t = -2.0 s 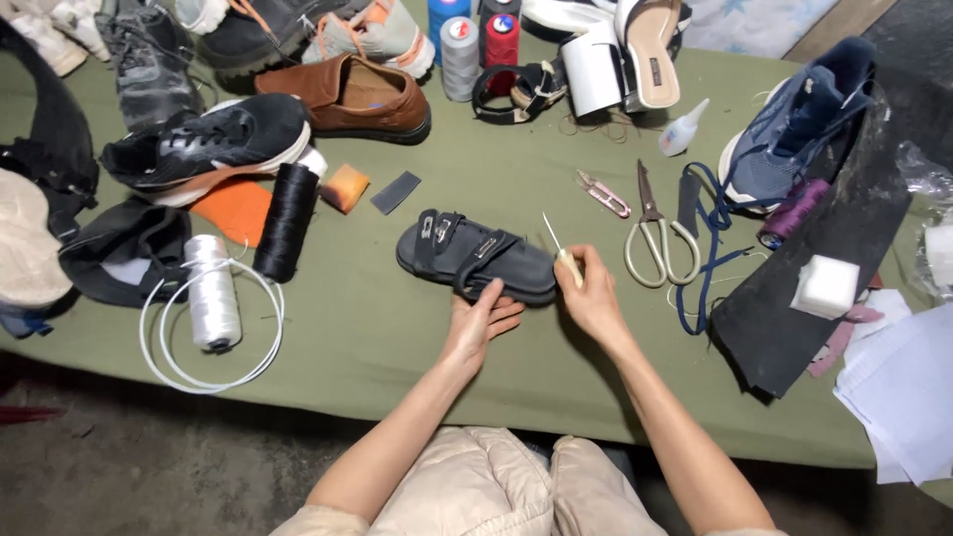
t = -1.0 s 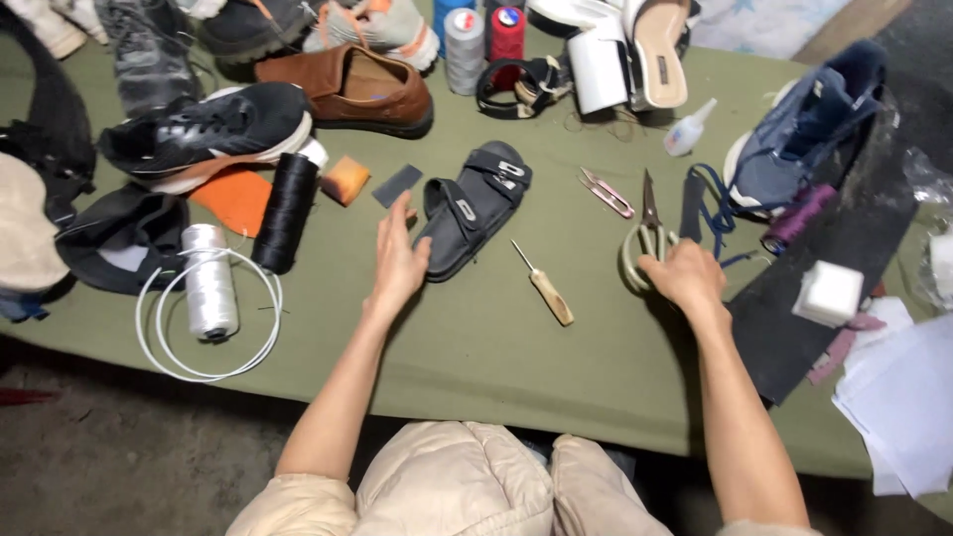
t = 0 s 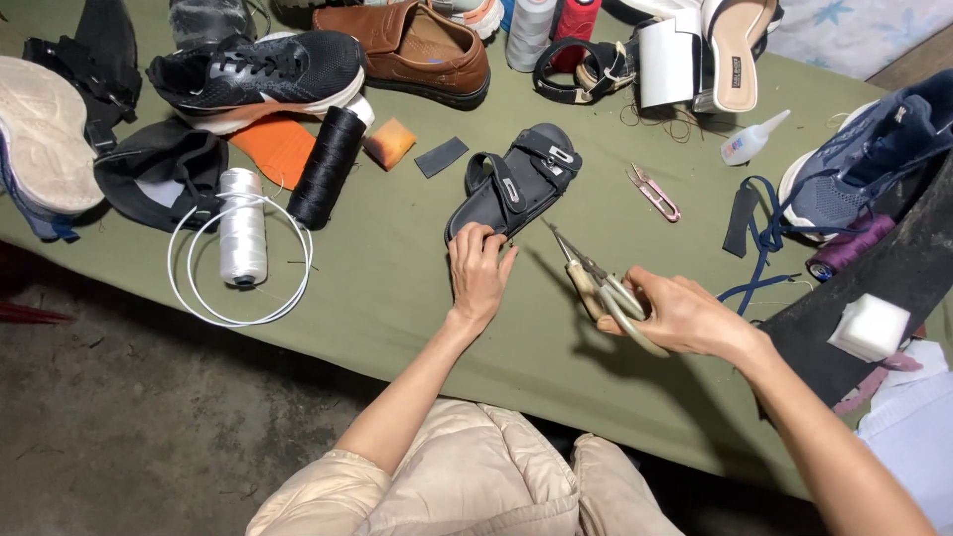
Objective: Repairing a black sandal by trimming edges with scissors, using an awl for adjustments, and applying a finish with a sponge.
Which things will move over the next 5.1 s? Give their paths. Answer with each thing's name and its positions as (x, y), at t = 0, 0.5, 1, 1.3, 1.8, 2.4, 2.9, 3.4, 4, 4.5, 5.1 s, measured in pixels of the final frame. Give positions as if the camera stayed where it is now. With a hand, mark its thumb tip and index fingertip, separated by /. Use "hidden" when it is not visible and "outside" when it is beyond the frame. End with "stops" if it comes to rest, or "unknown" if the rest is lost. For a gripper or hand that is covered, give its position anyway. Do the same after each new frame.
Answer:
black sandal with buckles: (514, 186) (513, 187) (553, 208) (544, 206) stops
large scissors with pale loop handles: (608, 289) (628, 255) (598, 309) (580, 295) (565, 279) (565, 265) (565, 260) (562, 266) stops
left hand: (513, 247)/(501, 245) (491, 250)/(459, 207) (486, 209)/(496, 152) (501, 238)/(491, 231) (495, 233)/(492, 231) (494, 237)/(491, 237) (492, 238)/(490, 238) (491, 238)/(488, 237) (490, 237)/(488, 237) stops
right hand: (602, 320)/(631, 312) (610, 275)/(624, 290) (590, 319)/(597, 350) (569, 291)/(586, 329) (543, 273)/(566, 309) (553, 258)/(567, 298) (551, 257)/(572, 293) (549, 255)/(562, 295) (553, 237)/(554, 290) (556, 229)/(546, 291) (572, 225)/(554, 291)

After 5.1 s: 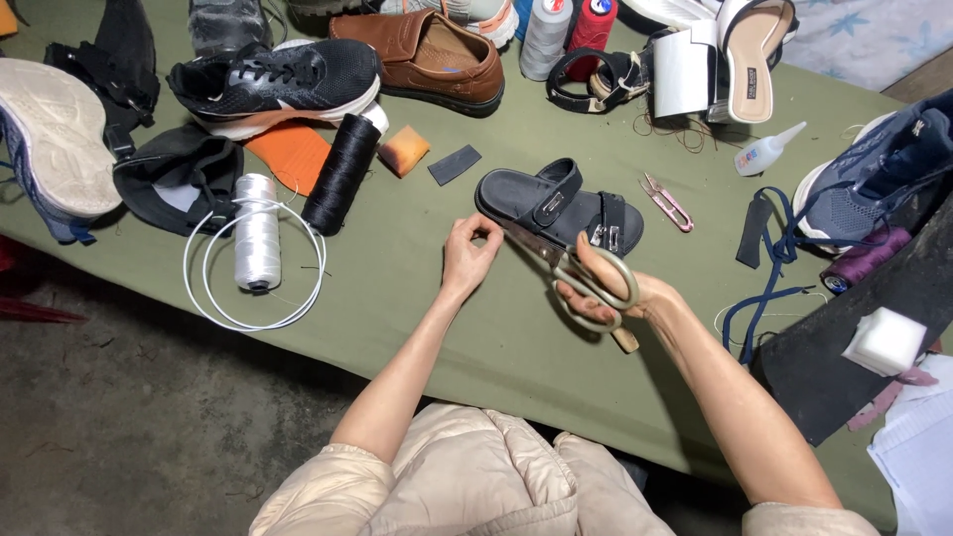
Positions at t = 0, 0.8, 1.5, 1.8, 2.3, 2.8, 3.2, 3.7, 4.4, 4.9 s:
large scissors with pale loop handles: (572, 271) (568, 317) (588, 286) (567, 331) (565, 317) (566, 303) stops
left hand: (498, 237)/(499, 236) (514, 190)/(518, 184) (521, 248)/(523, 243) (552, 233)/(553, 229) stops
right hand: (587, 232)/(567, 297) (579, 309)/(542, 345) (611, 265)/(562, 298) (596, 319)/(539, 350) (590, 306)/(537, 335) (600, 292)/(539, 316) (598, 293)/(538, 313) (597, 294)/(540, 311) (593, 292)/(545, 314) (596, 290)/(538, 308)

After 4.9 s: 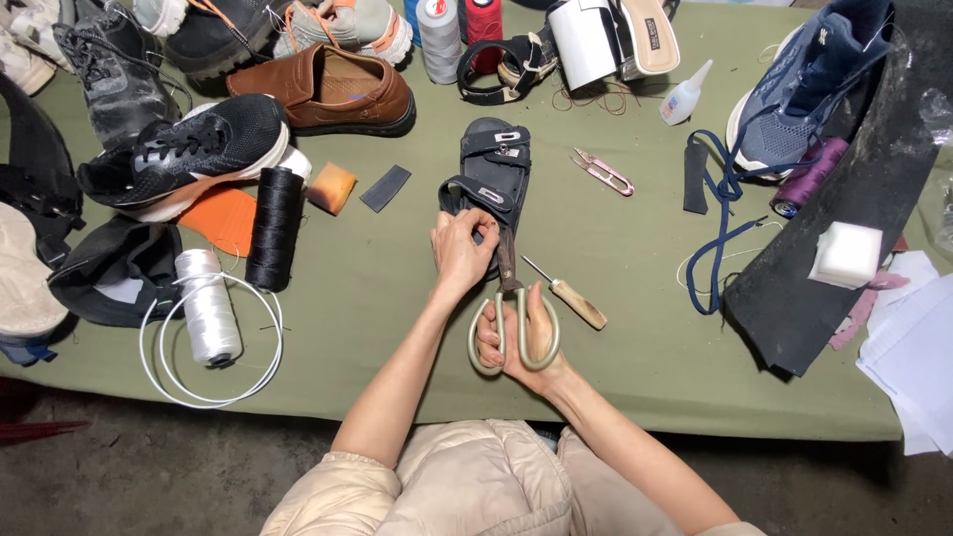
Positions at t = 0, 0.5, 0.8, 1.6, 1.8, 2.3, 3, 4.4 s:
large scissors with pale loop handles: (511, 298) (512, 292) (509, 289) (513, 289) (513, 290) (500, 329) (614, 273) (614, 278)
left hand: (493, 233)/(492, 236) (495, 234)/(492, 236) (494, 234)/(492, 237) (493, 237)/(490, 241) (494, 238)/(490, 242) (491, 232)/(488, 234) (325, 384)/(332, 385) (504, 269)/(449, 208)
right hand: (543, 282)/(489, 314) (545, 278)/(498, 310) (538, 275)/(489, 304) (544, 277)/(499, 310) (542, 276)/(501, 310) (538, 304)/(496, 346) (625, 292)/(648, 271) (621, 288)/(643, 269)

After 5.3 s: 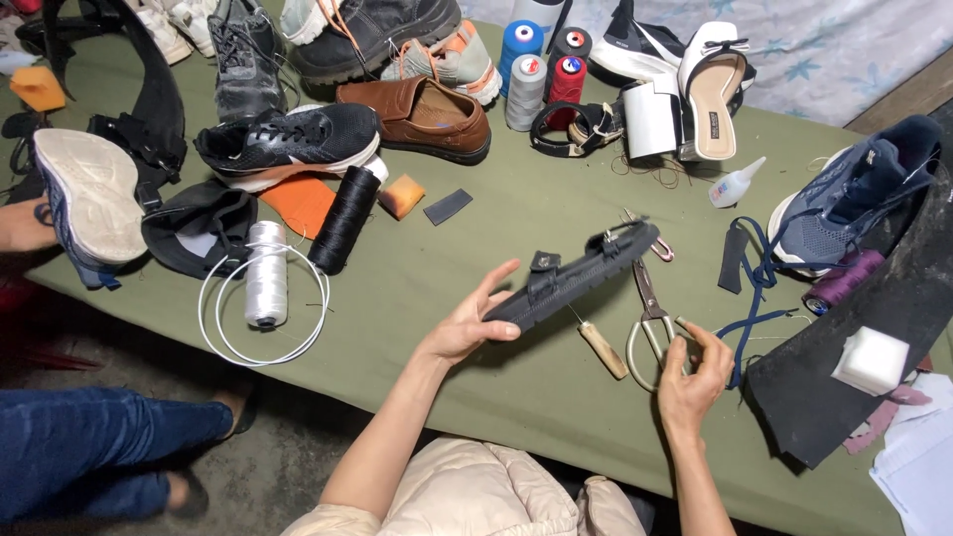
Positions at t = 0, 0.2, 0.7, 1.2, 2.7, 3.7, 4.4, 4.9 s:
black sandal with buckles: (573, 278) (585, 313) (579, 319) (572, 308) (527, 319) (534, 325) (528, 314) (522, 311)
left hand: (516, 339)/(515, 262) (505, 361)/(528, 277) (484, 353)/(519, 279) (479, 310)/(494, 262) (488, 292)/(496, 293) (498, 297)/(506, 285) (469, 271)/(536, 279) (462, 264)/(540, 275)
right hand: (678, 340)/(688, 327) (717, 315)/(694, 288) (686, 317)/(672, 283) (673, 328)/(672, 288) (592, 388)/(602, 317) (622, 340)/(590, 324) (600, 354)/(598, 318) (579, 363)/(582, 321)

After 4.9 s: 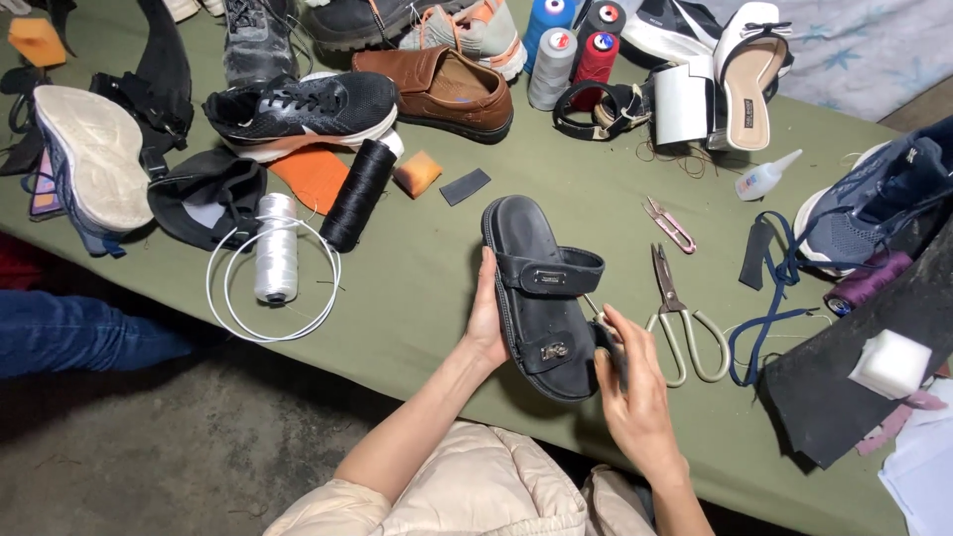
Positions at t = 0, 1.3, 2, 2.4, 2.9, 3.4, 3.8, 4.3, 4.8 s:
black sandal with buckles: (542, 298) (554, 322) (561, 320) (562, 320) (563, 321) (562, 320) (563, 319) (531, 290) (534, 273)
left hand: (485, 247)/(564, 262) (544, 295)/(571, 306) (566, 307)/(569, 284) (570, 305)/(572, 285) (573, 307)/(573, 288) (574, 305)/(573, 287) (573, 303)/(574, 287) (493, 236)/(554, 248) (466, 238)/(509, 229)
right hand: (602, 354)/(607, 312) (608, 372)/(616, 369) (593, 371)/(595, 375) (593, 365)/(589, 369) (596, 370)/(589, 352) (595, 370)/(583, 350) (595, 369)/(582, 349) (631, 339)/(622, 309) (590, 331)/(602, 294)

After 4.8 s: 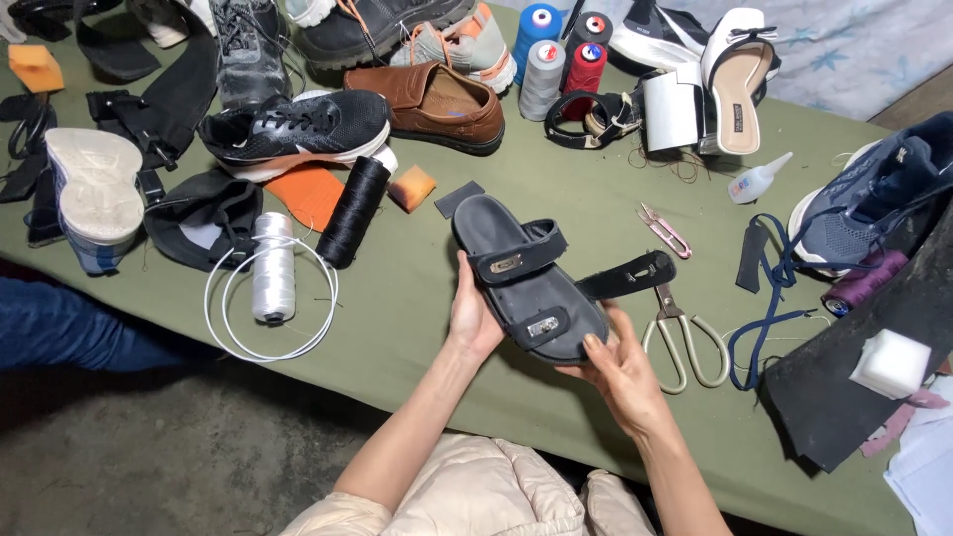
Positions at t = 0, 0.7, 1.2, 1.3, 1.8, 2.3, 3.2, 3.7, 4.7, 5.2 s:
black sandal with buckles: (530, 283) (563, 314) (560, 261) (559, 260) (553, 255) (554, 253) (562, 249) (560, 249) (548, 257) (567, 271)
large scissors with pale loop handles: (673, 320) (673, 320) (673, 320) (673, 320) (673, 320) (675, 317) (724, 320) (707, 324) stops
left hand: (462, 249)/(504, 239) (552, 313)/(521, 261) (541, 288)/(526, 275) (542, 277)/(533, 269) (546, 268)/(541, 261) (539, 264)/(536, 254) (540, 262)/(542, 255) (536, 264)/(537, 255) (513, 236)/(511, 233) (541, 277)/(541, 274)
right hand: (588, 339)/(599, 301) (622, 338)/(624, 301) (662, 264)/(677, 238) (658, 260)/(672, 235) (643, 274)/(648, 247) (672, 318)/(693, 297) (703, 315)/(725, 310) (624, 293)/(635, 274) (611, 335)/(620, 331) (753, 268)/(762, 266)

